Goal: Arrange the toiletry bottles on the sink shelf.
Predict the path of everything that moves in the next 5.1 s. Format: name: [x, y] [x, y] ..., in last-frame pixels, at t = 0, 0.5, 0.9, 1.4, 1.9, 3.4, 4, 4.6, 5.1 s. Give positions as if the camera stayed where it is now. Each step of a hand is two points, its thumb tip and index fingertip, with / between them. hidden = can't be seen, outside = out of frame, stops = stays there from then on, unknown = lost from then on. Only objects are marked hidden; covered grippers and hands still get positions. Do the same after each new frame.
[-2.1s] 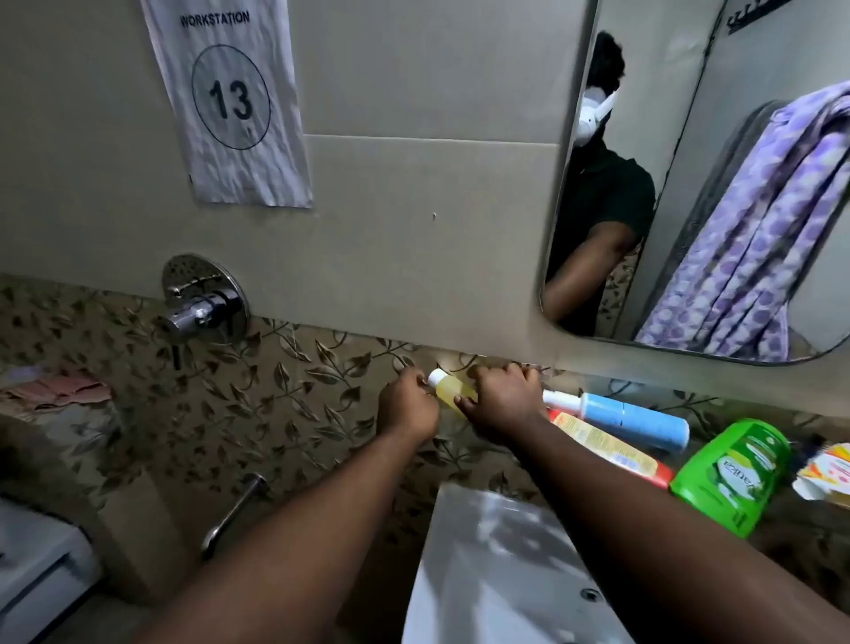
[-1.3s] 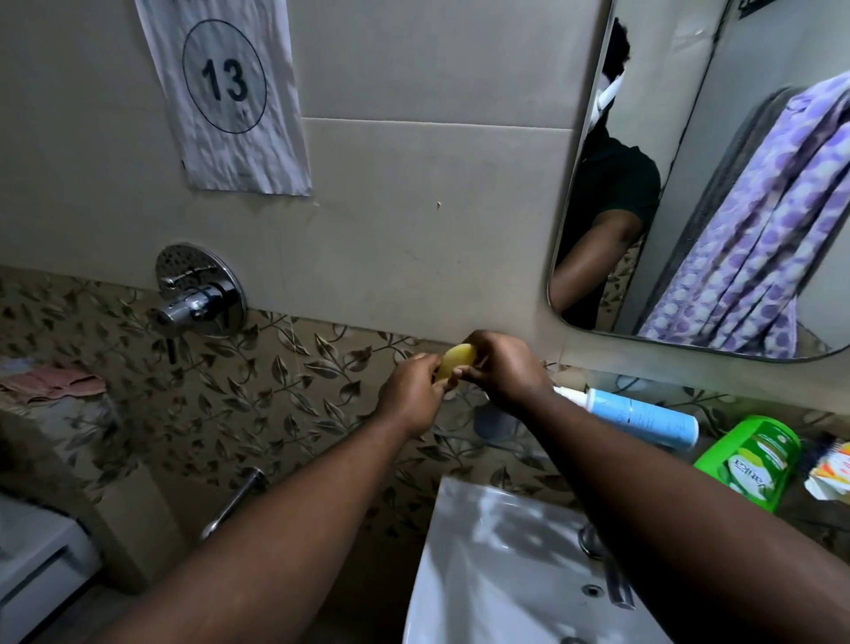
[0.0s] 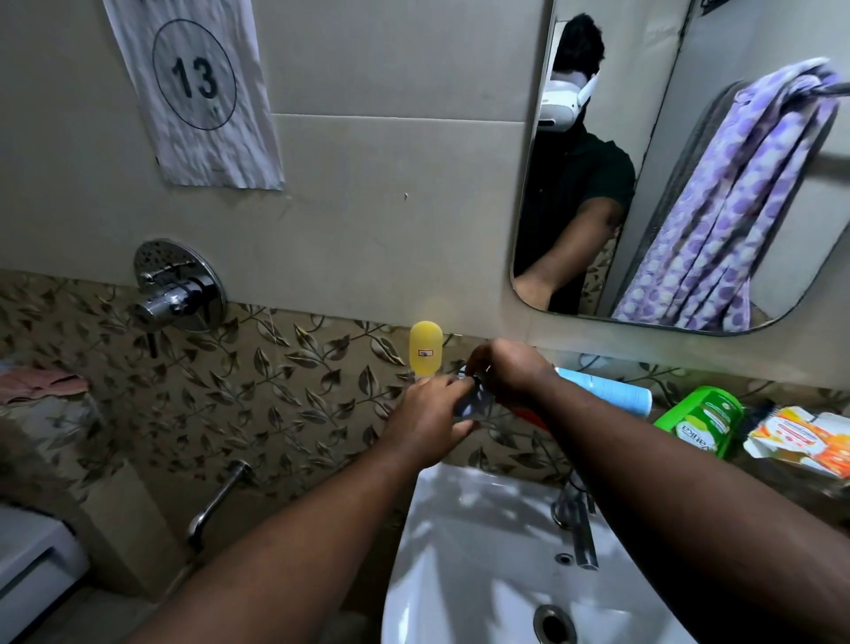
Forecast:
small grey-blue squeeze bottle: [469, 398] [468, 365] stops
red shampoo bottle: [529, 416] [529, 416] [529, 416] [529, 416] [529, 416] [529, 416] [529, 416] [529, 416] [602, 439]
left hand: [475, 422]/[475, 388] [449, 363]/[454, 345] [452, 381]/[455, 355] [463, 390]/[456, 354] [466, 380]/[471, 369] [455, 384]/[465, 377] [446, 394]/[463, 386] [503, 403]/[509, 395] [526, 420]/[525, 396]
right hand: [487, 385]/[467, 375] [471, 371]/[485, 367] [472, 366]/[482, 354] [484, 387]/[473, 359] [477, 376]/[485, 355] [474, 387]/[479, 356] [480, 376]/[476, 359] [553, 384]/[544, 375] [563, 436]/[569, 392]

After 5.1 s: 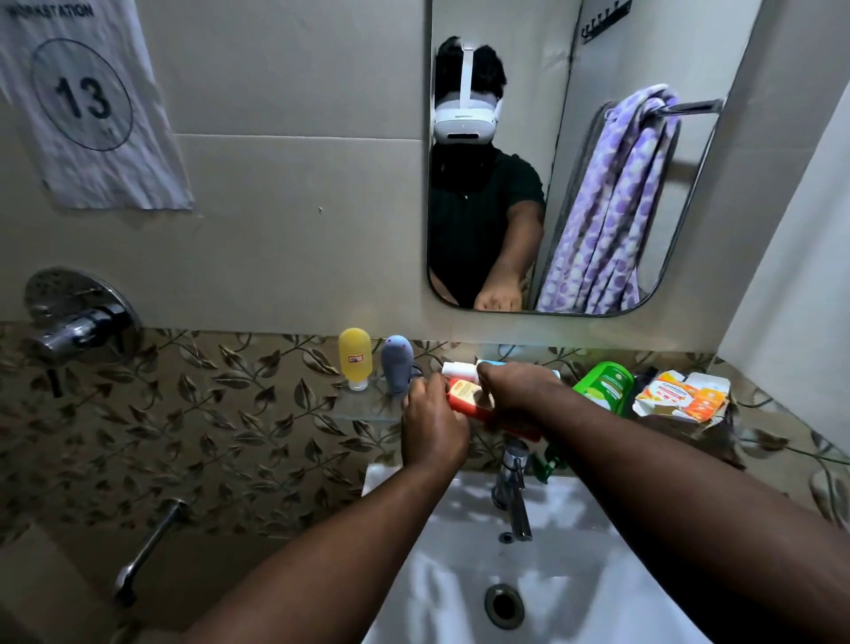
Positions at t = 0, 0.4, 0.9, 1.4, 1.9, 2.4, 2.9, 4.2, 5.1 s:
red shampoo bottle: [481, 405] [475, 404] [470, 381] [462, 347] stops
light blue pump bottle: [490, 368] [490, 368] [490, 368] [490, 368] [490, 368] [490, 368] [497, 377] [550, 345] [540, 344]
left hand: [452, 410]/[450, 388] [441, 406]/[435, 392] [448, 384]/[445, 362] [440, 358]/[441, 332] [438, 369]/[433, 335] [440, 377]/[432, 343] [446, 385]/[442, 354] [523, 388]/[525, 376] [515, 370]/[507, 344]
right hand: [487, 421]/[490, 380] [472, 432]/[482, 380] [447, 391]/[467, 351] [454, 357]/[459, 323] [459, 360]/[457, 323] [461, 361]/[456, 327] [494, 411]/[498, 375] [549, 380]/[546, 342] [534, 361]/[529, 335]

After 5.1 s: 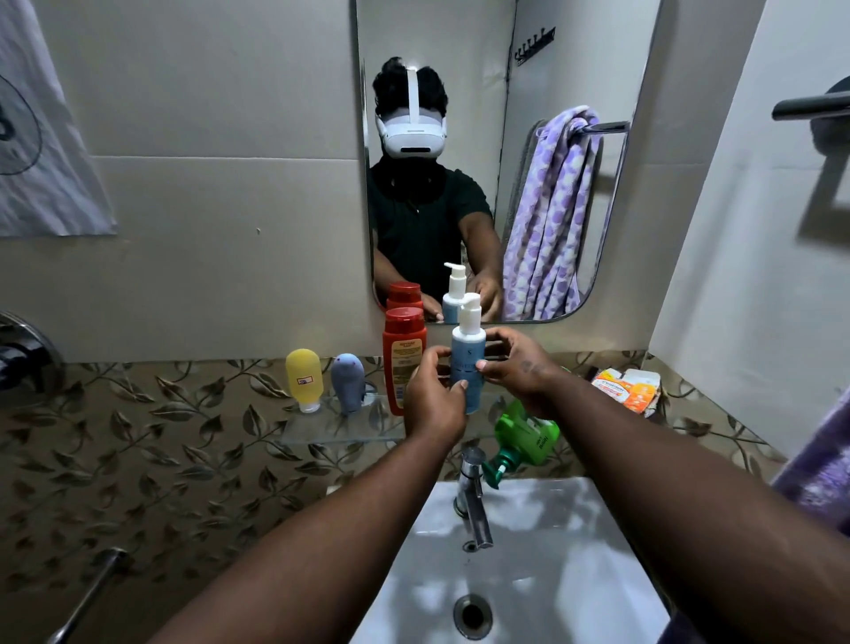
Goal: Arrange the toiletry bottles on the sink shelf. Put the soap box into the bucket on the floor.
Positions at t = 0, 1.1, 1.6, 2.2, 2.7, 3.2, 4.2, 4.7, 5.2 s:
light blue pump bottle: [467, 359] [485, 358] stops
green pump bottle: [525, 436] [534, 420] [530, 424] [535, 359] [534, 350] stops
orange and white soap box: [627, 390] [627, 390] [627, 390] [627, 390] [627, 390] [627, 390] [636, 398] [636, 396] [624, 414]
left hand: [464, 380]/[454, 355] [477, 396]/[465, 416] [520, 444]/[496, 441] [510, 355]/[504, 327] [525, 390]/[506, 343] [527, 392]/[507, 344] [617, 417]/[594, 406] [615, 415]/[618, 422] [588, 437]/[598, 441]
right hand: [481, 370]/[476, 345] [548, 368]/[527, 361] [563, 418]/[511, 388] [534, 372]/[536, 321] [537, 365]/[540, 325] [538, 364]/[532, 326] [641, 389]/[655, 369] [628, 416]/[633, 417] [615, 436]/[624, 441]

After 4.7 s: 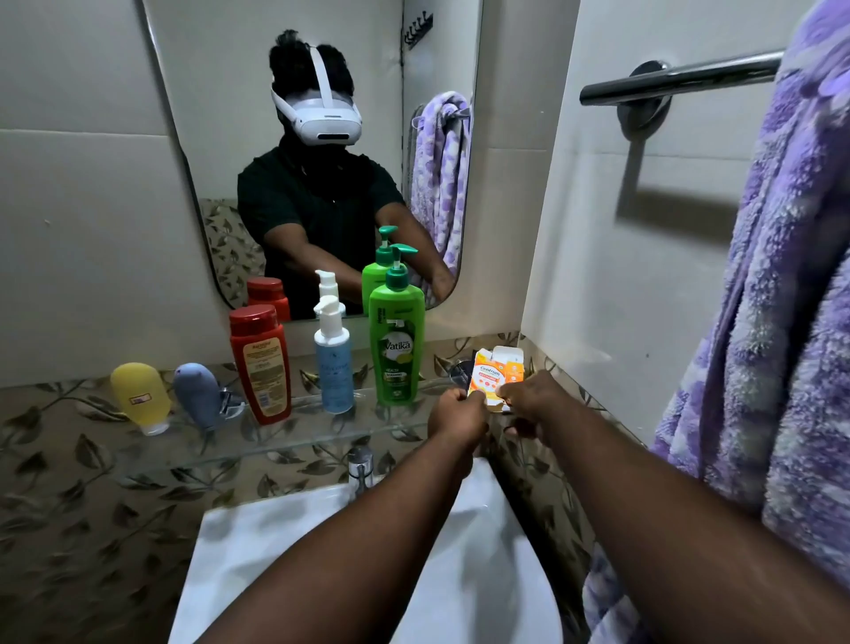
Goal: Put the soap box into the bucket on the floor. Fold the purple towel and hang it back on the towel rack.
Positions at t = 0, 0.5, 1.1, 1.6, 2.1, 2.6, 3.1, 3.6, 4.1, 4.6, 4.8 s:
orange and white soap box: [495, 377] [478, 397] [165, 619] outside outside outside hidden hidden hidden hidden hidden
purple dotted towel: [764, 345] [764, 345] [764, 345] [764, 345] [764, 345] [764, 345] [764, 345] [764, 345] [735, 456] [760, 476] [786, 489]
left hand: [481, 397]/[484, 403] [447, 424]/[458, 426] outside outside outside outside outside [471, 474]/[494, 467] [848, 133]/[767, 103] [684, 517]/[726, 463] [627, 347]/[785, 230]
right hand: [497, 396]/[504, 396] [475, 419]/[484, 423] outside outside outside outside outside [487, 468]/[492, 448] outside [727, 218]/[786, 260] outside

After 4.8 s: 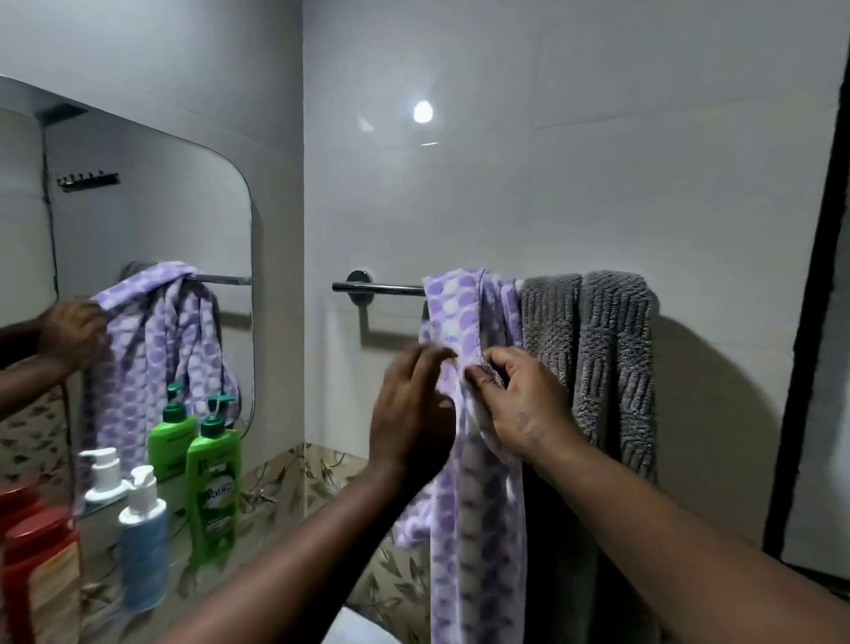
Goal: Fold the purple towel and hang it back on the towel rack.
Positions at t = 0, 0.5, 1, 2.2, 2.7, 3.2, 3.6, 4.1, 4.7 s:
purple dotted towel: [474, 458] [545, 494] [620, 576] [650, 596] [623, 572] [623, 566] [638, 550] [657, 553] [658, 542]
left hand: [432, 403]/[456, 360] [602, 434]/[586, 454] [529, 480]/[518, 441] [566, 462]/[562, 459] [566, 459]/[553, 461] [453, 433]/[460, 447] [448, 344]/[467, 361] [679, 389]/[643, 381] [570, 323]/[588, 327]
right hand: [471, 367]/[473, 374] [589, 412]/[593, 426] [750, 625]/[761, 623] [670, 465]/[664, 440] [658, 371]/[652, 376] [722, 392]/[723, 400] [742, 352]/[725, 364] [690, 297]/[686, 313] [699, 314]/[707, 338]

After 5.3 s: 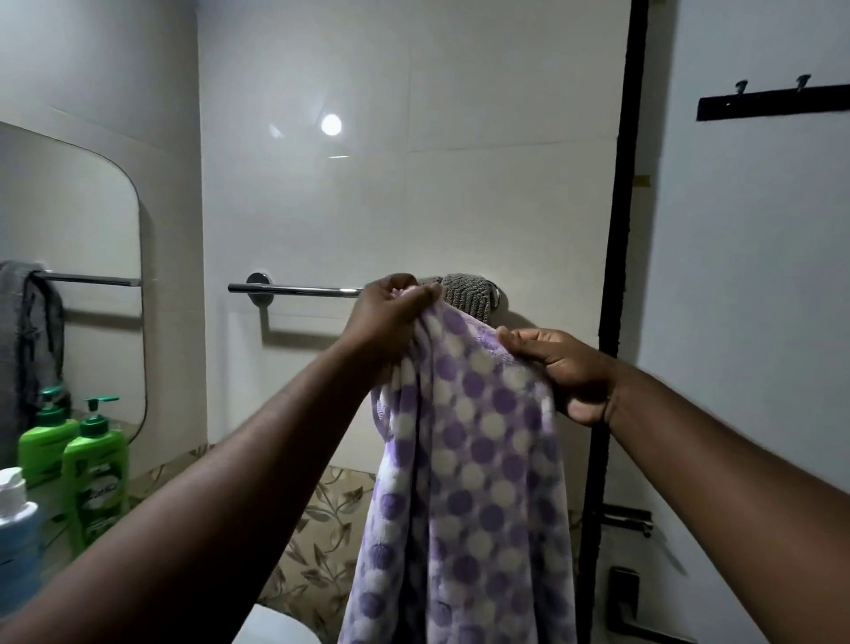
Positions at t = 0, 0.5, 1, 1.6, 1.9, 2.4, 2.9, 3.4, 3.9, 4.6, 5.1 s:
purple dotted towel: [465, 478] [460, 480] [463, 492] [459, 489] [455, 502] [459, 493] [452, 502] [444, 502] [466, 494] [455, 503] [464, 508]
left hand: [440, 288]/[415, 312] [441, 303]/[436, 324] [475, 331]/[467, 338] [449, 340]/[448, 343] [483, 367]/[467, 362] [472, 350]/[460, 356] [475, 380]/[478, 367] [485, 369]/[475, 368] [460, 352]/[448, 354] [490, 359]/[485, 357] [496, 371]/[494, 362]
right hand: [494, 339]/[482, 363] [501, 343]/[505, 354] [472, 334]/[487, 339] [485, 349]/[489, 351] [459, 352]/[471, 355] [473, 355]/[478, 357] [472, 383]/[479, 366] [461, 345]/[458, 353] [486, 358]/[492, 361] [470, 358]/[480, 360] [474, 355]/[481, 360]

